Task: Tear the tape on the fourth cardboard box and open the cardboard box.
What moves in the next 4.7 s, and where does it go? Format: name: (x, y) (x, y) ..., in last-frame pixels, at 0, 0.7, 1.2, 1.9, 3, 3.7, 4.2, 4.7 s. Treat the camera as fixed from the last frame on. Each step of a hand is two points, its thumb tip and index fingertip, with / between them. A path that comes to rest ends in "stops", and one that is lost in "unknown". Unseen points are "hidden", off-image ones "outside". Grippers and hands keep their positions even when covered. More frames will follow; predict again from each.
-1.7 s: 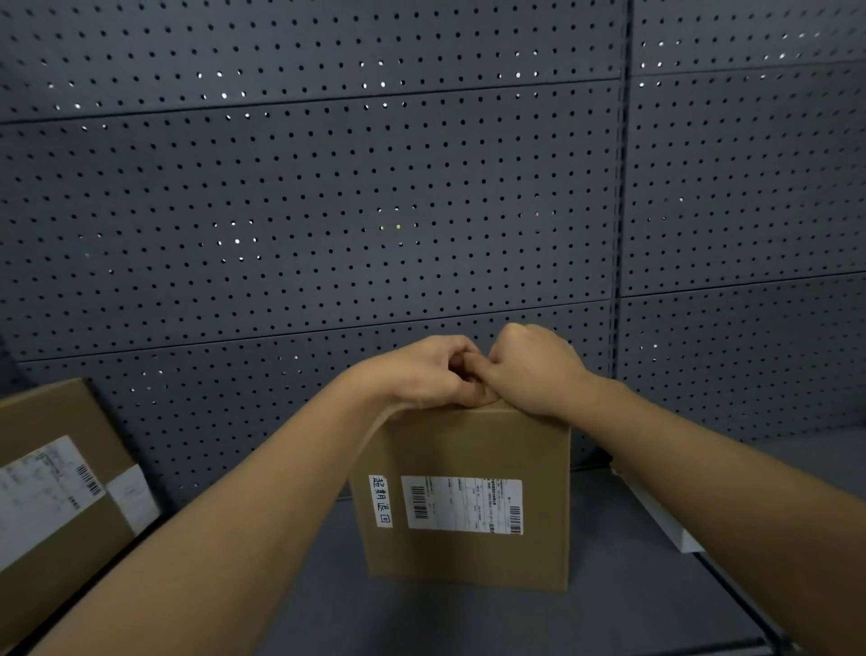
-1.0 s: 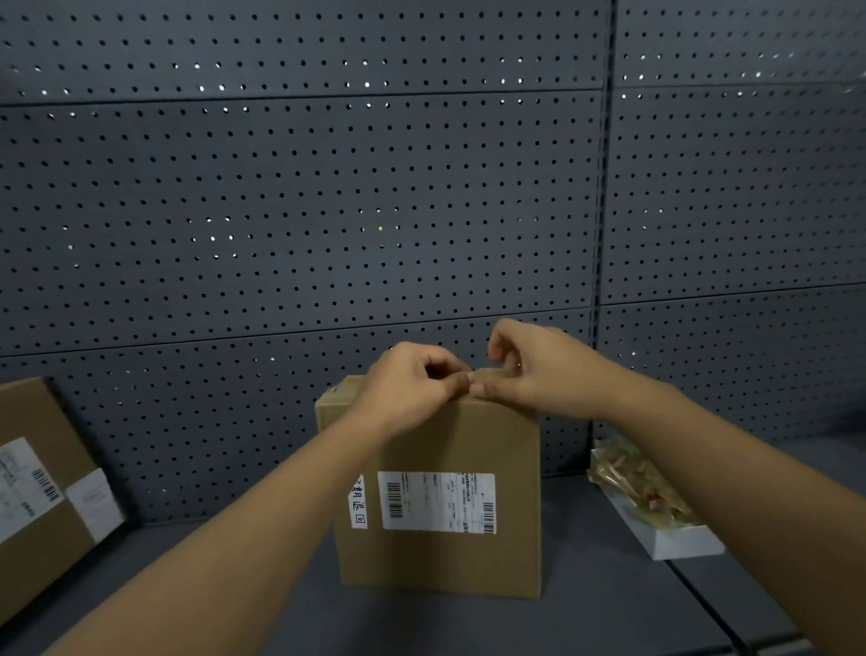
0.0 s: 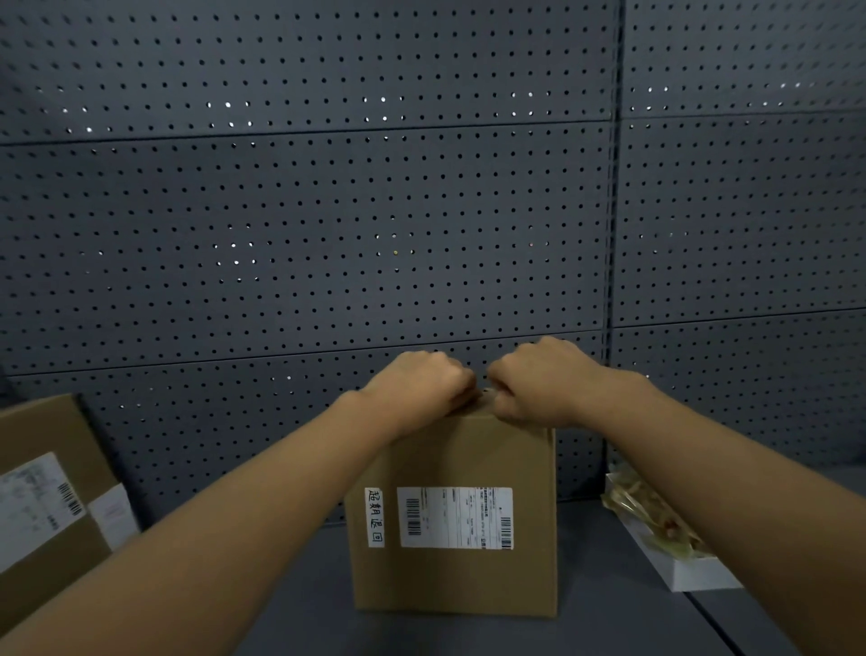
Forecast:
strip of brown packing tape: hidden (478, 391) (469, 386) (454, 384) (417, 384) (407, 381) (397, 387) (392, 393)
left hand: (472, 387)/(455, 392) (469, 387)/(456, 383) (446, 379)/(420, 385) (422, 391)/(414, 393) (409, 398)/(397, 398) (384, 379)/(376, 388) (365, 390)/(340, 420) (345, 398)/(345, 412)
right hand: (494, 389)/(512, 392) (485, 392)/(515, 395) (494, 376)/(507, 371) (489, 370)/(509, 384) (434, 374)/(446, 397) (430, 376)/(455, 397) (429, 380)/(455, 399) (422, 388)/(458, 399)

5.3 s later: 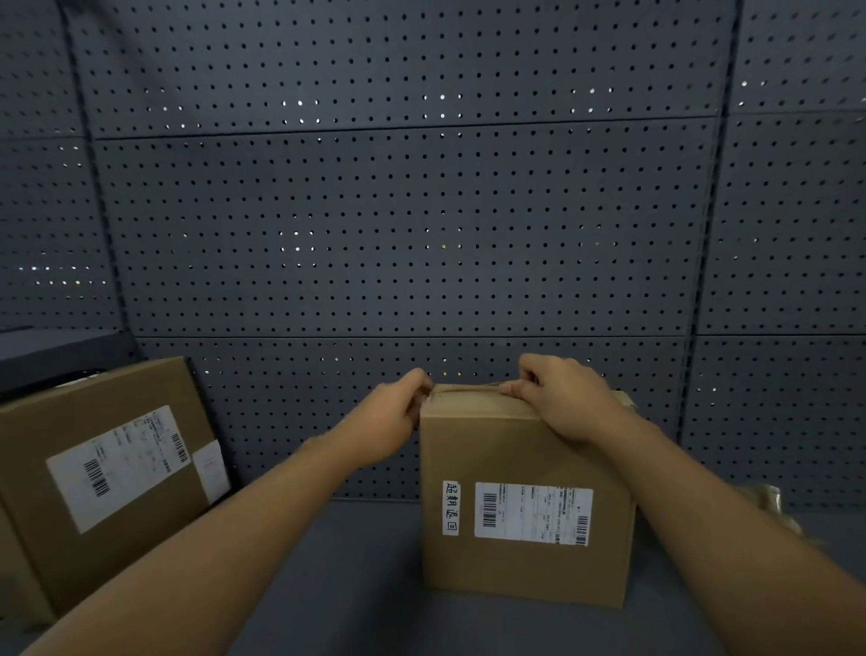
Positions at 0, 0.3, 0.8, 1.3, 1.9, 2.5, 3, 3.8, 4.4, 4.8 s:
small cardboard box with shipping label: (526, 495) (528, 496) (529, 496) (520, 486) (500, 451) (508, 454) (505, 453) (526, 455) (473, 447) (486, 464)
strip of brown packing tape: (468, 385) (467, 388) (466, 382) (501, 366) (531, 346) (562, 360) (557, 356) (596, 336) (627, 325) (594, 371)
left hand: (419, 402)/(427, 401) (420, 390)/(436, 398) (423, 384)/(425, 392) (448, 350)/(450, 362) (489, 299)/(480, 309) (532, 321)/(521, 317) (525, 323)/(527, 325) (574, 303)/(578, 302) (509, 412)/(511, 339) (474, 406)/(479, 355)
right hand: (501, 380)/(534, 392) (500, 380)/(534, 393) (503, 376)/(533, 393) (545, 358)/(542, 383) (527, 420)/(533, 362) (565, 439)/(565, 380) (566, 442)/(564, 378) (549, 417)/(564, 362) (647, 345)/(614, 359) (605, 375)/(597, 387)

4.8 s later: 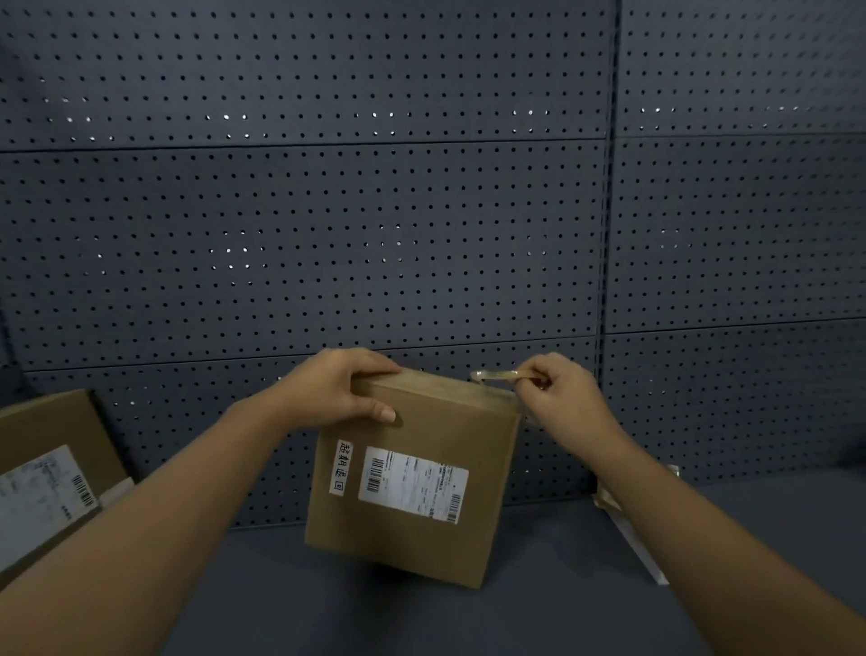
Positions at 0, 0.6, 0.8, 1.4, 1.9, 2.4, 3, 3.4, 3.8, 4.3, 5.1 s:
small cardboard box with shipping label: (413, 473) (393, 487) (395, 485) (398, 483) (400, 484) (399, 485) (398, 487) (398, 488) (399, 487) (396, 490) (392, 494)
strip of brown packing tape: (509, 375) (456, 411) (465, 407) (519, 417) (523, 434) (505, 474) (609, 444) (631, 477) (627, 481) (611, 507) hidden
left hand: (398, 418)/(403, 367) (430, 395)/(426, 378) (425, 372)/(429, 377) (444, 391)/(437, 391) (449, 392)/(434, 387) (448, 391)/(435, 393) (457, 387)/(438, 395) (457, 389)/(435, 393) (451, 385)/(433, 393) (435, 394)/(430, 400) (433, 426)/(417, 392)
right hand: (519, 378)/(512, 389) (454, 404)/(463, 415) (467, 415)/(467, 418) (495, 414)/(497, 442) (482, 438)/(492, 455) (500, 468)/(501, 476) (588, 436)/(582, 453) (655, 458)/(660, 474) (635, 483)/(631, 480) (633, 491)/(601, 468) (456, 364)/(479, 425)

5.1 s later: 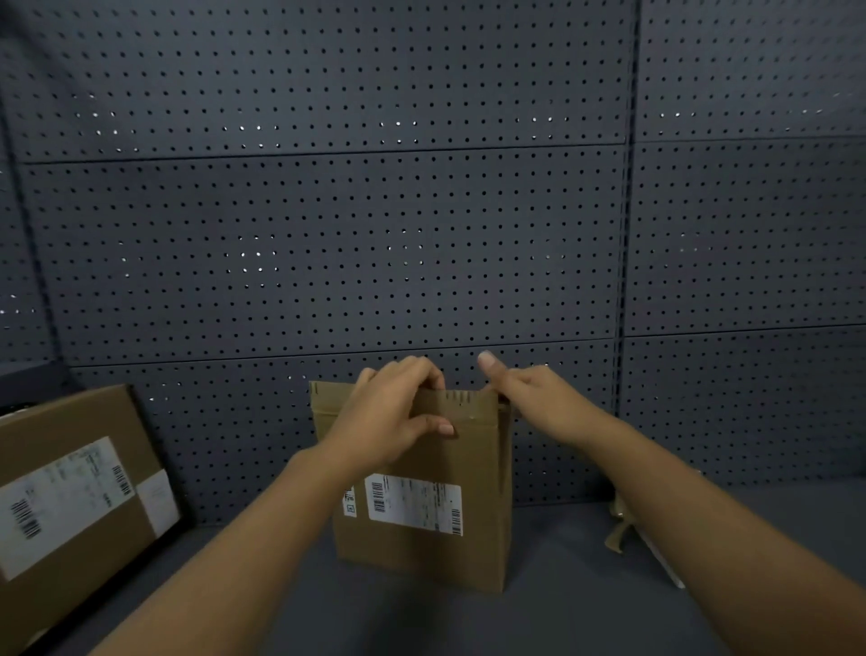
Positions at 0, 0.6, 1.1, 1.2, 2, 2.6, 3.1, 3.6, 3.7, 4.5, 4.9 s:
small cardboard box with shipping label: (417, 487) (425, 477) (416, 479) (415, 480) (413, 478) (426, 484) (433, 483) (431, 452) (432, 446) (509, 496) (474, 460)
left hand: (456, 423)/(440, 390) (450, 425)/(433, 407) (444, 428)/(434, 418) (453, 429)/(451, 409) (386, 401)/(351, 389) (337, 382)/(350, 378) (394, 455)/(344, 367) (429, 431)/(385, 319) (455, 442)/(409, 315) (397, 495)/(372, 426) (420, 494)/(377, 420)
right hand: (479, 363)/(500, 423) (480, 367)/(488, 388) (466, 353)/(480, 386) (440, 371)/(470, 381) (512, 383)/(496, 381) (536, 390)/(505, 384) (552, 395)/(519, 382) (540, 376)/(540, 396) (544, 370)/(541, 400) (590, 428)/(581, 410) (582, 417)/(606, 382)

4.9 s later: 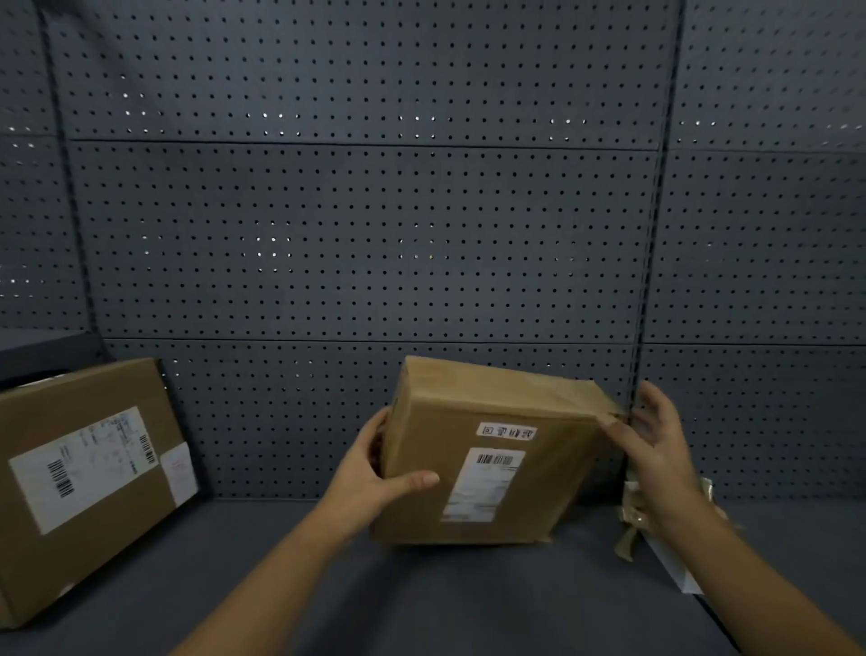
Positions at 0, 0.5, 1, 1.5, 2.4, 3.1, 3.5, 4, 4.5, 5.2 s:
small cardboard box with shipping label: (490, 453) (445, 450) (447, 523) (453, 525) (436, 535) (426, 537) (418, 539) (404, 537) stops
left hand: (437, 481)/(397, 408) (453, 515)/(436, 407) (518, 601)/(512, 469) (522, 616)/(518, 484) (498, 617)/(501, 490) (480, 625)/(476, 496) (462, 633)/(458, 499) (451, 621)/(443, 492) (445, 622)/(437, 493) (439, 623)/(434, 492)
right hand: (599, 418)/(625, 386) (545, 412)/(539, 400) (550, 474)/(549, 468) (562, 486)/(557, 488) (543, 502)/(543, 497) (530, 506)/(524, 500) (515, 506)/(507, 498) (495, 495)/(489, 499) (494, 498)/(487, 494) (490, 499)/(486, 490)

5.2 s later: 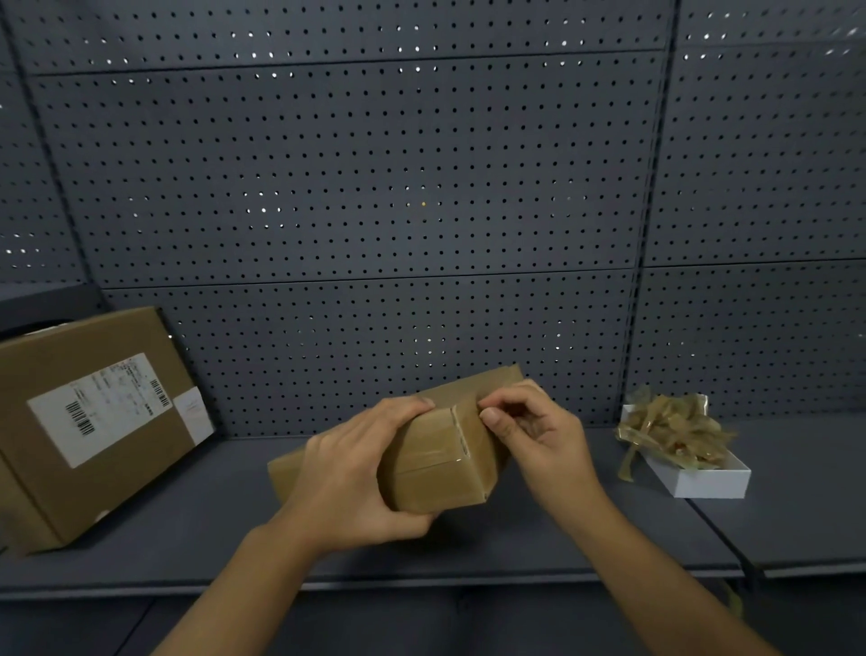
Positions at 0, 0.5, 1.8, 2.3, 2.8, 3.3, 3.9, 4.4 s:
small cardboard box with shipping label: (402, 446) (402, 441) (407, 440) (412, 446) (412, 433) (410, 438) (411, 444) (419, 424)
left hand: (441, 520)/(432, 407) (440, 515)/(429, 403) (454, 505)/(444, 399) (456, 510)/(459, 402) (453, 497)/(453, 390) (452, 499)/(457, 393) (444, 503)/(455, 398) (455, 482)/(463, 377)
right hand: (487, 412)/(483, 404) (481, 398)/(478, 411) (491, 395)/(493, 404) (504, 400)/(509, 416) (501, 394)/(501, 401) (507, 395)/(504, 407) (516, 412)/(516, 431) (510, 415)/(535, 407)

